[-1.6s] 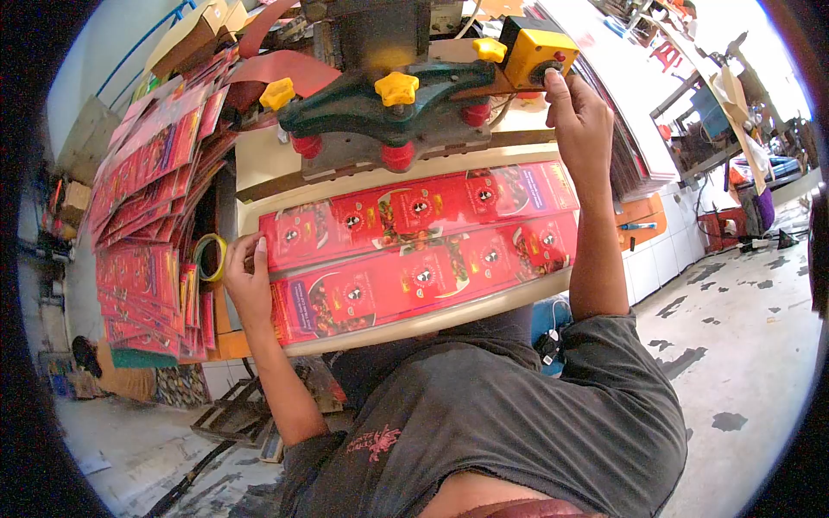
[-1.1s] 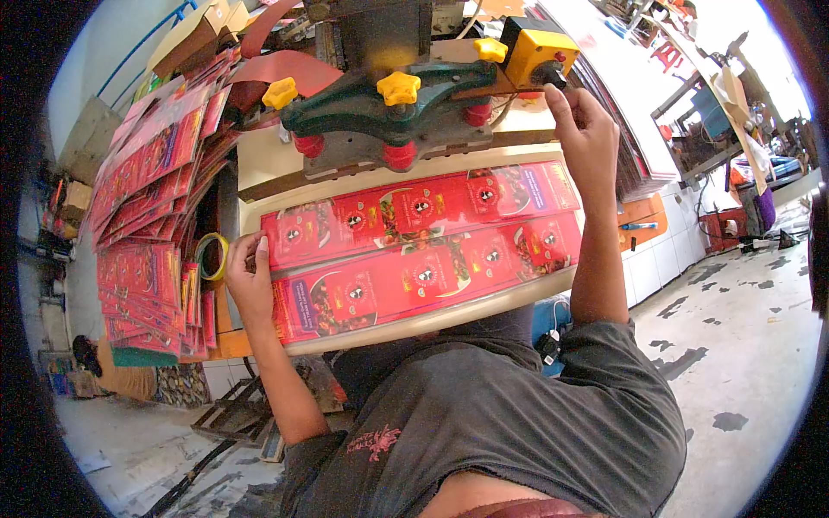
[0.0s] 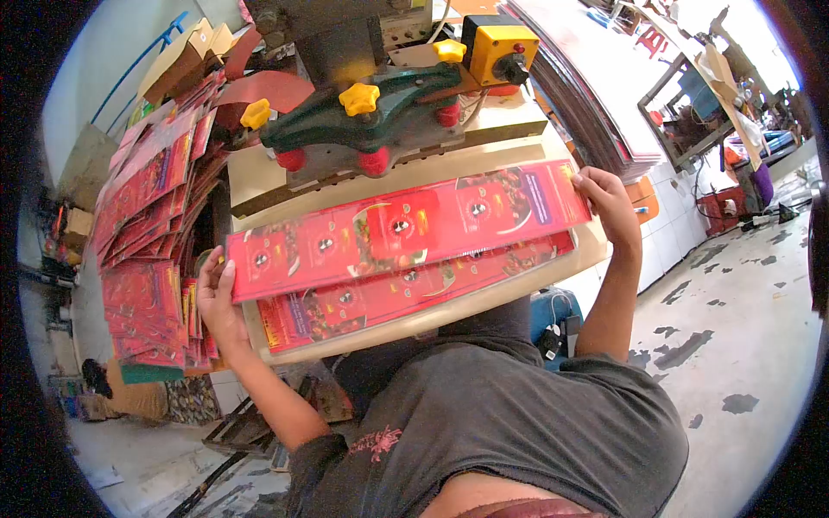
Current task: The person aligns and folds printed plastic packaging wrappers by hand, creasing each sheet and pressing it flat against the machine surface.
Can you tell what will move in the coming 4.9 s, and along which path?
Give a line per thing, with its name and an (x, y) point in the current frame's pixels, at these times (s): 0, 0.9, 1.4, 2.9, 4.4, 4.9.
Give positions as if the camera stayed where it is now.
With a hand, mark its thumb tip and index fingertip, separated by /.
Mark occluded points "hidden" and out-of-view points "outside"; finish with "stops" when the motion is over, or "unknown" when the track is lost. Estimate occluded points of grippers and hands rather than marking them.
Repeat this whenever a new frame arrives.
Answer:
long red printed plastic wrapper: (403, 228) (410, 347) (413, 372) (416, 375) (413, 364) (414, 365)
left hand: (230, 264)/(220, 250) (225, 361)/(219, 341) (219, 380)/(216, 359) (230, 377)/(233, 365) (246, 366)/(247, 339) (247, 366)/(256, 346)
right hand: (578, 177)/(579, 192) (608, 293)/(606, 290) (626, 326)/(611, 310) (633, 338)/(612, 324) (629, 323)/(621, 320) (627, 328)/(619, 325)

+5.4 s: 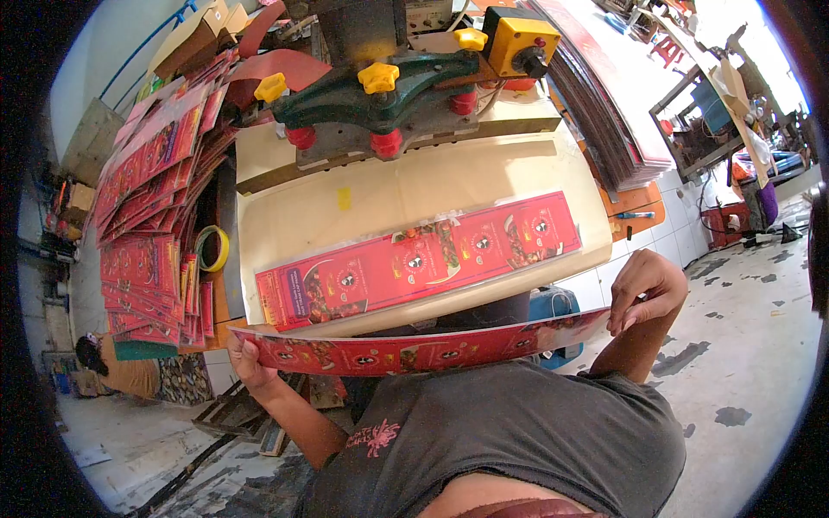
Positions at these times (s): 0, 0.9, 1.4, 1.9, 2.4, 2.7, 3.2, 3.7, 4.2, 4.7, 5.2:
left hand: (243, 346)/(256, 330) (243, 349)/(257, 334) (244, 353)/(257, 340) (243, 355)/(256, 340) (243, 349)/(259, 333) (244, 351)/(257, 334) (246, 349)/(260, 335) (246, 351)/(262, 335) (248, 352)/(263, 336) (248, 348)/(260, 335) (246, 354)/(266, 349)
right hand: (631, 328)/(621, 325) (629, 328)/(620, 325) (596, 144)/(591, 159) (527, 68)/(541, 77) (529, 75)/(545, 65) (526, 72)/(549, 82) (530, 84)/(544, 69) (527, 76)/(553, 71) (527, 77)/(554, 67) (570, 367)/(537, 346) (585, 376)/(553, 365)

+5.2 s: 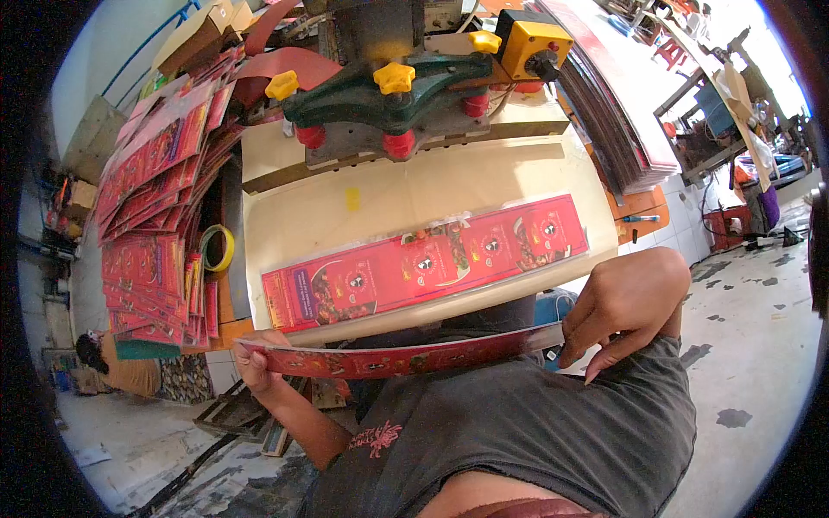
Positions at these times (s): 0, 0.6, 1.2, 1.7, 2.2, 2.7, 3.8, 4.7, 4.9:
right hand: (596, 378)/(566, 367) (605, 376)/(577, 372) (603, 374)/(582, 369) (601, 371)/(575, 370) (622, 94)/(625, 41) (540, 83)/(542, 18) (636, 344)/(665, 280) (626, 330)/(663, 282) (629, 334)/(664, 283)

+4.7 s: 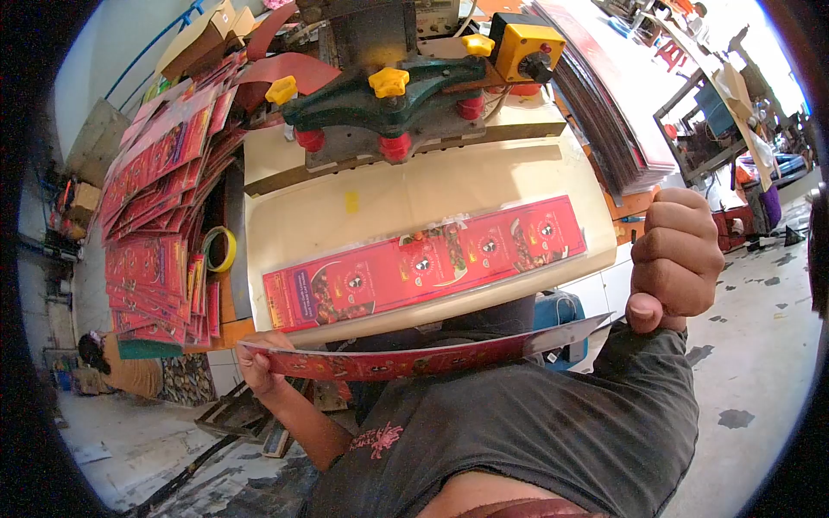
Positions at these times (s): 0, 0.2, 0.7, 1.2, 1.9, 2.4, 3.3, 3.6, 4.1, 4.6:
long red printed plastic wrapper: (420, 363) (420, 361) (420, 361) (420, 361) (420, 363) (420, 365) (420, 362) (420, 360) (424, 358) (439, 341)
left hand: (255, 357)/(275, 352) (256, 360)/(276, 352) (257, 359)/(274, 350) (257, 359)/(278, 353) (257, 360)/(278, 355) (257, 364)/(278, 357) (256, 361)/(279, 353) (255, 358)/(277, 354) (254, 356)/(269, 343) (238, 338)/(241, 320)
right hand: (614, 324)/(654, 277) (618, 328)/(657, 279) (624, 322)/(656, 277) (622, 320)/(655, 276) (617, 324)/(655, 282) (617, 326)/(656, 283) (615, 313)/(657, 276) (615, 311)/(656, 275) (601, 310)/(644, 282) (554, 305)/(558, 287)

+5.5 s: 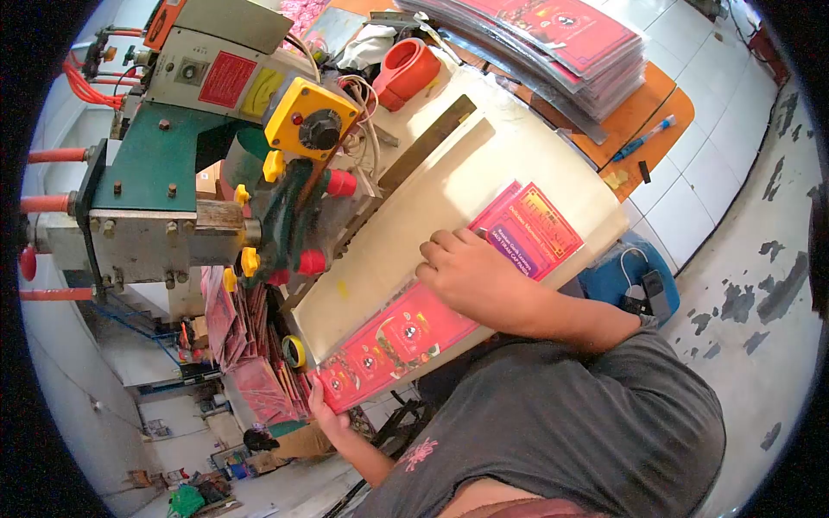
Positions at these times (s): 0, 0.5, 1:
left hand: (314, 379)/(321, 369) (323, 372)/(330, 377) (325, 366)/(330, 379)
right hand: (443, 284)/(438, 274) (439, 315)/(436, 310) (436, 307)/(430, 300)

